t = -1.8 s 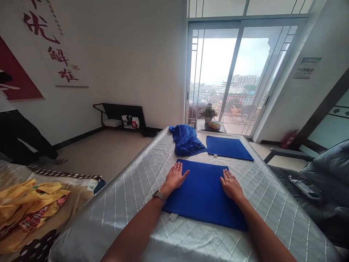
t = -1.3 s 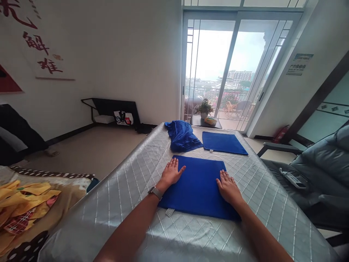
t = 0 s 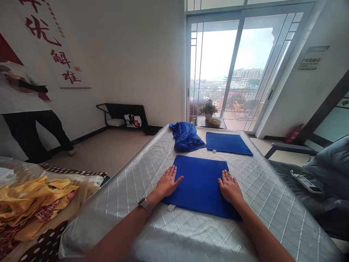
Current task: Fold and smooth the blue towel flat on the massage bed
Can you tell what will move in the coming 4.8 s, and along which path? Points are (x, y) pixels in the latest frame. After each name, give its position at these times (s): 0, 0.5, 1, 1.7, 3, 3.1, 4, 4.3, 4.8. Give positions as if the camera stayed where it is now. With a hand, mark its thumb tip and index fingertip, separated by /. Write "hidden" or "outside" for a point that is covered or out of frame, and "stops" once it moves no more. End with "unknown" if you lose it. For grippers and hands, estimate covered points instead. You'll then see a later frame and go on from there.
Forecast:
left hand: (182, 177)/(176, 167) (183, 177)/(176, 167) (229, 209)/(226, 188) (180, 198)/(176, 181) (228, 187)/(224, 174) (229, 183)/(225, 172) (188, 170)/(182, 163) (187, 170)/(182, 163) (187, 167)/(182, 159)
right hand: (220, 180)/(223, 172) (221, 198)/(224, 185) (223, 202)/(222, 190) (222, 201)/(225, 188) (221, 181)/(221, 171) (222, 182)/(220, 172) (219, 176)/(222, 169) (217, 167)/(221, 161) (217, 167)/(220, 162)

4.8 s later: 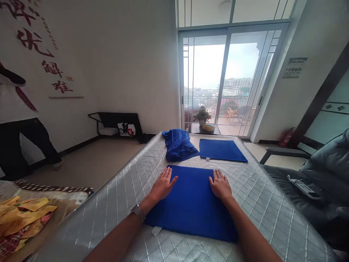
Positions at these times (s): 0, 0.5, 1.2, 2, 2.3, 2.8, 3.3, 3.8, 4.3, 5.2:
left hand: (178, 178)/(173, 170) (220, 178)/(219, 173) (179, 170)/(172, 165) unknown

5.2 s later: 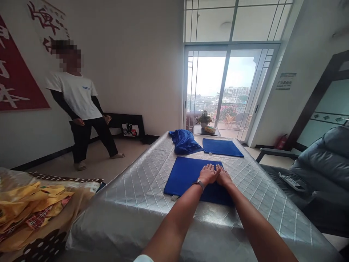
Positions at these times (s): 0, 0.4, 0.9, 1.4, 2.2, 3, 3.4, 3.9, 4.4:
left hand: (220, 170)/(216, 167) (192, 166)/(186, 162) (185, 167)/(179, 162) (185, 167)/(180, 162) (208, 174)/(204, 166) (180, 179)/(178, 170) (207, 185)/(206, 174) (208, 193)/(208, 180) (185, 194)/(183, 180)
right hand: (215, 172)/(216, 166) (214, 171)/(216, 166) (214, 171)/(217, 166) (214, 172)/(216, 166) (218, 181)/(220, 173) (218, 180)/(219, 172) (219, 198)/(221, 187) stops

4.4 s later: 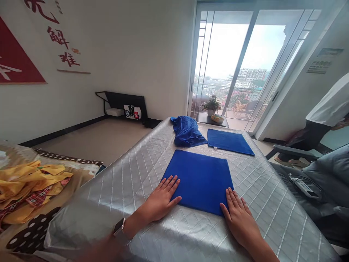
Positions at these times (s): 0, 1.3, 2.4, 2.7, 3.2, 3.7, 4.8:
left hand: (182, 197)/(181, 180) (181, 177)/(176, 165) (222, 169)/(217, 162) (192, 160)/(187, 153) (186, 160)/(179, 152) (187, 160)/(179, 153) (226, 167)/(228, 163)
right hand: (221, 206)/(226, 191) (218, 186)/(222, 176) (220, 170)/(223, 163) (219, 169)/(223, 163) (217, 162)/(221, 158) (218, 164)/(222, 159) (220, 168)/(220, 159)

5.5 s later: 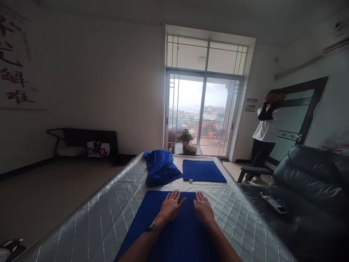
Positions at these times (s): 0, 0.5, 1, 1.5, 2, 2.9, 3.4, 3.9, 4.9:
left hand: (185, 199)/(182, 192) (180, 199)/(176, 192) (162, 197)/(157, 190) (161, 196)/(153, 189) (207, 202)/(200, 194) (160, 197)/(152, 190) (178, 201)/(173, 192) (188, 213)/(184, 201) (169, 212)/(161, 201)
right hand: (195, 201)/(196, 193) (194, 201)/(196, 193) (194, 201)/(197, 193) (194, 201)/(197, 193) (196, 207)/(196, 194) (194, 204)/(196, 195) (194, 208)/(197, 199) (194, 209)/(197, 199) (193, 230)/(196, 214)

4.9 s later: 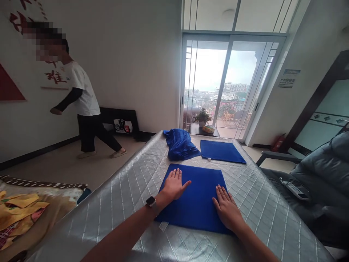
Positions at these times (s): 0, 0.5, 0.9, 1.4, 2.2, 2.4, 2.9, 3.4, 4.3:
left hand: (192, 182)/(184, 173) (201, 195)/(198, 182) (174, 195)/(171, 182) (195, 206)/(193, 189) (177, 217)/(176, 195) (175, 218)/(174, 196) (175, 218)/(174, 196) (230, 206)/(223, 186) (180, 194)/(177, 180)
right hand: (214, 199)/(216, 188) (215, 199)/(217, 188) (217, 201)/(218, 190) (222, 224)/(223, 207) (223, 226)/(224, 208) (223, 228)/(224, 209) (213, 195)/(216, 183) (218, 198)/(216, 186) (216, 194)/(219, 184)

